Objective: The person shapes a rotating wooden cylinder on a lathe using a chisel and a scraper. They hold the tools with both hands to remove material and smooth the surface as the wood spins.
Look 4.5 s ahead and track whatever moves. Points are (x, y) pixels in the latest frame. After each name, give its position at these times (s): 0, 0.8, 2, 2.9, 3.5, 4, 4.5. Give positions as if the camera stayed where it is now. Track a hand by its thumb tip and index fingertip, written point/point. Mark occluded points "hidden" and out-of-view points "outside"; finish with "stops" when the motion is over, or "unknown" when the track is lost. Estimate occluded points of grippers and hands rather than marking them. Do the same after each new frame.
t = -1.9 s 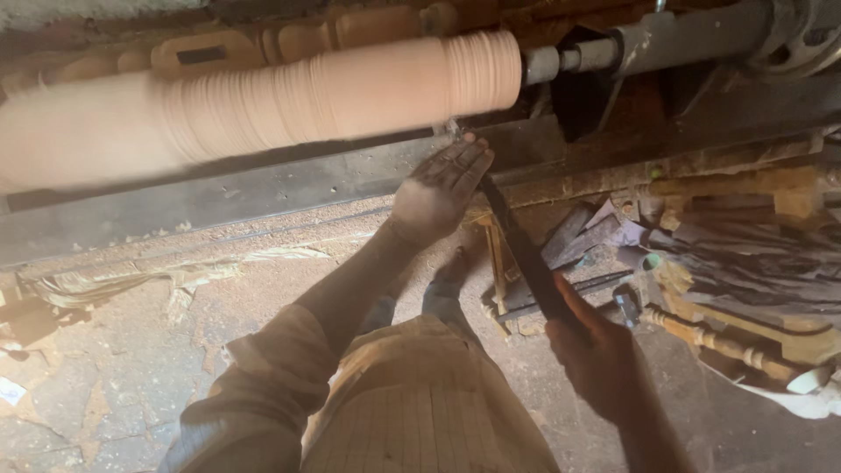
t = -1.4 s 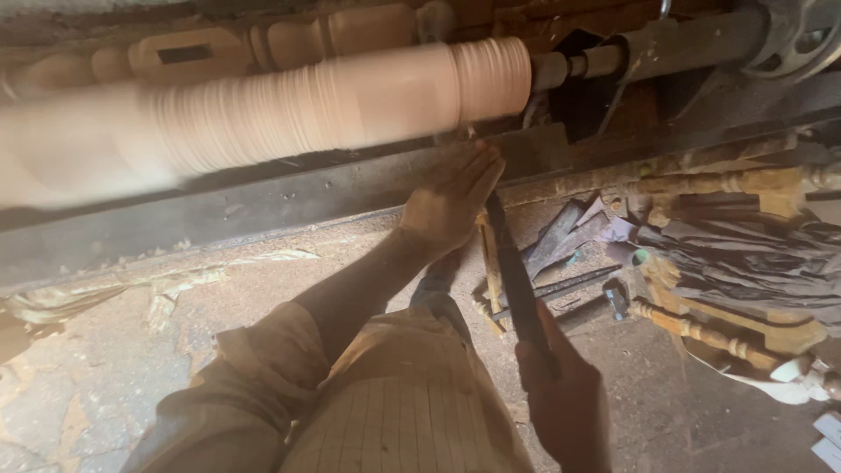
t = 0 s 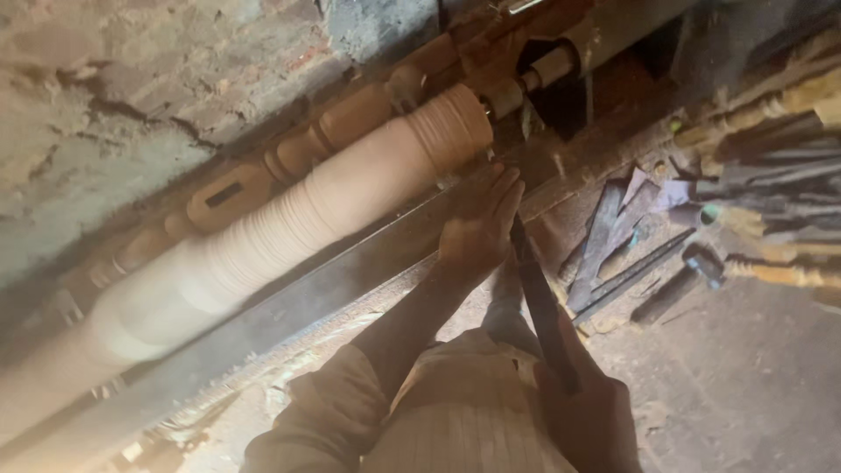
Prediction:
long dark turning chisel: (534, 282) (584, 237) (552, 271) (599, 227) (552, 275) (578, 242) (575, 248)
left hand: (503, 214)/(517, 182) (500, 200)/(503, 179) (514, 216)/(518, 172) (507, 196)/(510, 170) (511, 213)/(523, 190) (501, 209)/(508, 183) (487, 215)/(500, 186)
right hand: (546, 369)/(568, 315) (646, 299)/(632, 241) (574, 356)/(594, 308) (671, 289)/(657, 241) (582, 370)/(603, 314) (656, 316)/(643, 253) (647, 328)/(638, 266)

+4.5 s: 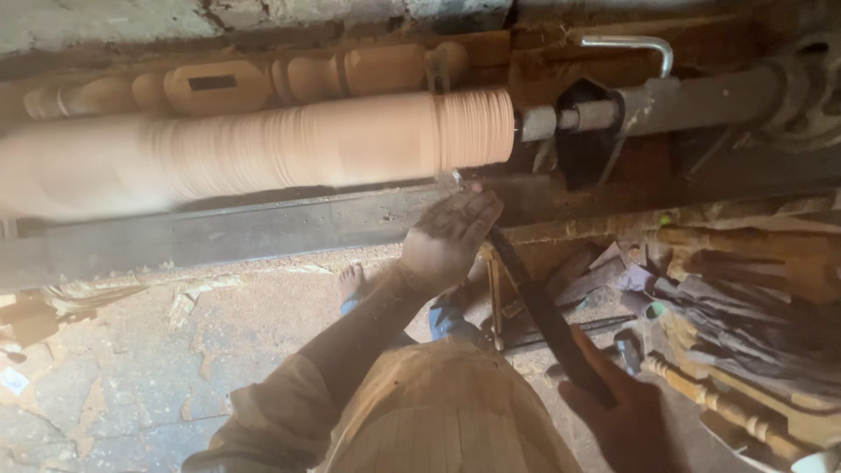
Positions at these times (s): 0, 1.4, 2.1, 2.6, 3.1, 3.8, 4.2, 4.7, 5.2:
long dark turning chisel: (534, 293) (515, 307) (545, 309) (573, 262) (516, 306) (560, 285) (542, 305) (544, 284) (533, 187)
left hand: (468, 227)/(494, 205) (494, 229)/(520, 203) (497, 227)/(519, 203) (482, 207)/(487, 187) (472, 219)/(493, 197) (485, 218)/(504, 195) (501, 216)/(525, 195) (401, 331)/(400, 285) (297, 396)/(289, 373)
right hand: (562, 392)/(579, 333) (502, 403)/(540, 359) (547, 406)/(573, 354) (622, 329)/(609, 268) (526, 399)/(555, 347) (600, 378)/(612, 320) (538, 391)/(570, 350) (518, 379)/(524, 365) (515, 225)/(513, 216)

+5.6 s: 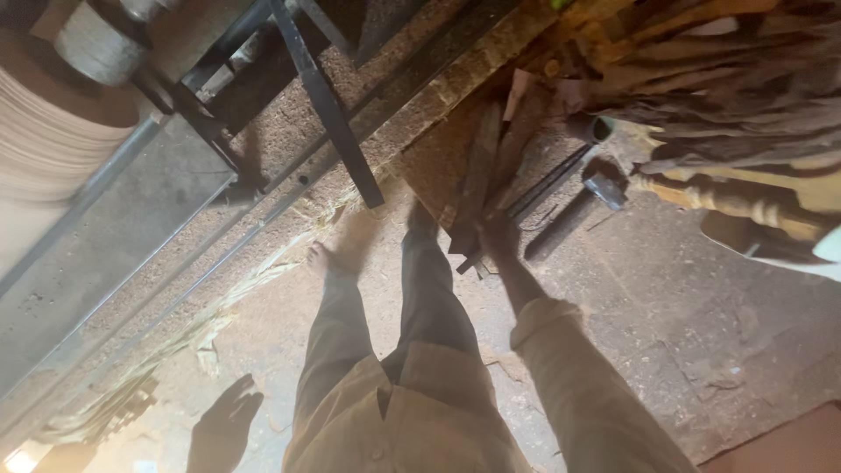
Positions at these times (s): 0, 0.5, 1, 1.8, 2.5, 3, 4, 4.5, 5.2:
wide flat chisel with blue band: hidden hidden hidden (506, 176) (312, 242) (260, 244) (270, 239) (319, 223) (263, 224)
left hand: (263, 391)/(253, 369) (293, 430)/(280, 410) (291, 422)/(274, 403) (303, 416)/(289, 399) (267, 309)/(254, 269) (229, 226)/(235, 191) (248, 223)/(229, 187) (272, 228)/(282, 179) (252, 228)/(221, 199)
right hand: (468, 207)/(481, 209) (432, 202)/(435, 196) (424, 191)/(436, 185) (524, 244)/(509, 199) (353, 310)/(344, 244) (297, 332)/(269, 247) (304, 323)/(295, 245) (354, 308)/(364, 219) (333, 290)/(298, 208)

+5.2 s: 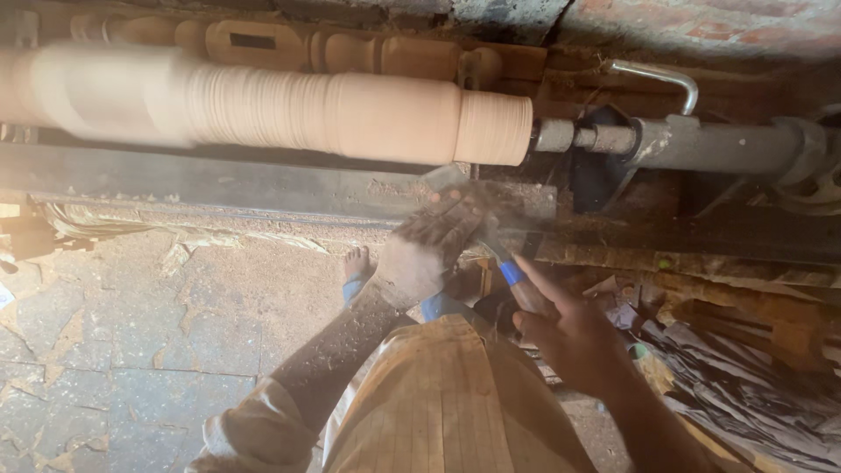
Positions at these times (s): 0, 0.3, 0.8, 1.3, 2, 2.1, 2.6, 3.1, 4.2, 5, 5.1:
wide flat chisel with blue band: (493, 250) (504, 244) (503, 244) (479, 254) (508, 240) (509, 239) (496, 263) (465, 261) (476, 256) (503, 262) (503, 263)
left hand: (473, 242)/(476, 215) (486, 257)/(478, 211) (478, 225)/(483, 207) (460, 242)/(467, 221) (477, 234)/(482, 207) (477, 238)/(482, 206) (469, 253)/(495, 231) (449, 246)/(481, 215) (458, 247)/(477, 227) (479, 239)/(507, 219) (480, 236)/(506, 215)
right hand: (519, 321)/(520, 259) (528, 307)/(529, 242) (535, 305)/(532, 248) (492, 329)/(503, 273) (538, 308)/(535, 245) (538, 308)/(532, 246) (495, 338)/(516, 281) (445, 321)/(484, 262) (432, 341)/(464, 288) (485, 333)/(516, 277) (491, 338)/(522, 285)

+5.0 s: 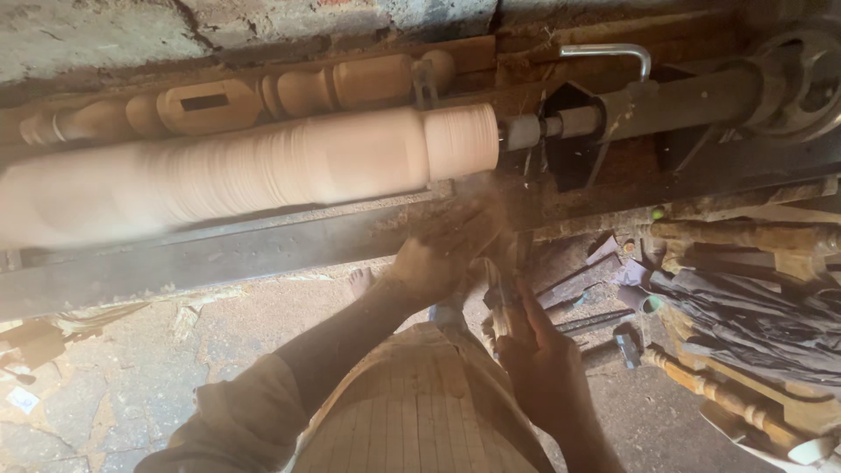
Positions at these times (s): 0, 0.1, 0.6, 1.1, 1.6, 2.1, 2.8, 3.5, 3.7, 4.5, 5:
wide flat chisel with blue band: (502, 263) (502, 263) (517, 258) (508, 261) (489, 268) (476, 268) (471, 268) (481, 266) (487, 265) (526, 247) (617, 287)
left hand: (474, 245)/(495, 222) (474, 243)/(494, 218) (489, 250)/(511, 221) (469, 245)/(503, 223) (471, 265)/(483, 226) (452, 246)/(479, 224) (443, 254)/(467, 230) (452, 251)/(482, 227) (450, 258)/(481, 229) (508, 239)/(527, 204) (486, 118)/(463, 73)
right hand: (502, 337)/(519, 273) (509, 339)/(526, 279) (519, 335)/(541, 272) (509, 338)/(532, 274) (474, 342)/(510, 275) (450, 343)/(488, 264) (462, 339)/(487, 277) (465, 344)/(490, 279) (482, 331)/(506, 277) (538, 324)/(552, 269) (626, 338)/(636, 304)

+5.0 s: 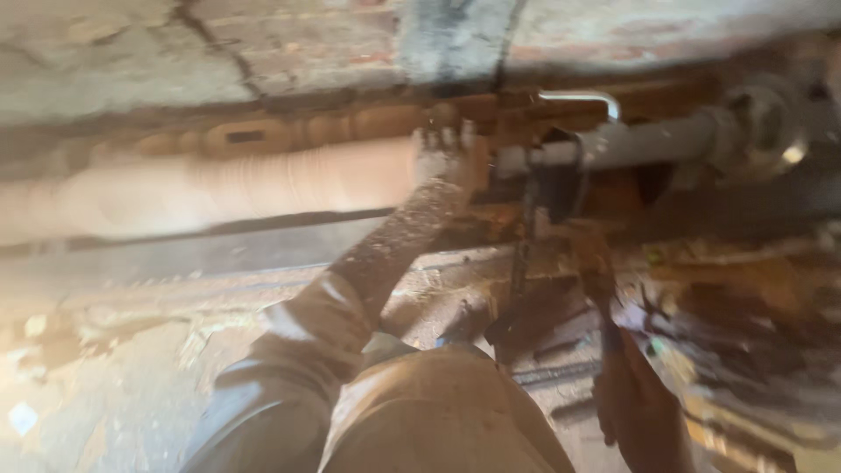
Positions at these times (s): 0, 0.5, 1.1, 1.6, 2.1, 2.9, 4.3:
wide flat chisel with blue band: (602, 305) (605, 260) (351, 321) (285, 304) (297, 293) (314, 273) (286, 290)
left hand: (483, 155)/(465, 118) (457, 311)/(464, 269) (297, 335)/(296, 303) (272, 299)/(275, 276) (284, 298)/(276, 266) (285, 272)/(289, 252) (271, 283)/(268, 263)
right hand: (610, 352)/(622, 324) (587, 335)/(608, 286) (356, 394)/(372, 338) (287, 367)/(311, 310) (311, 357)/(329, 300) (340, 321)/(348, 269) (296, 346)/(310, 286)

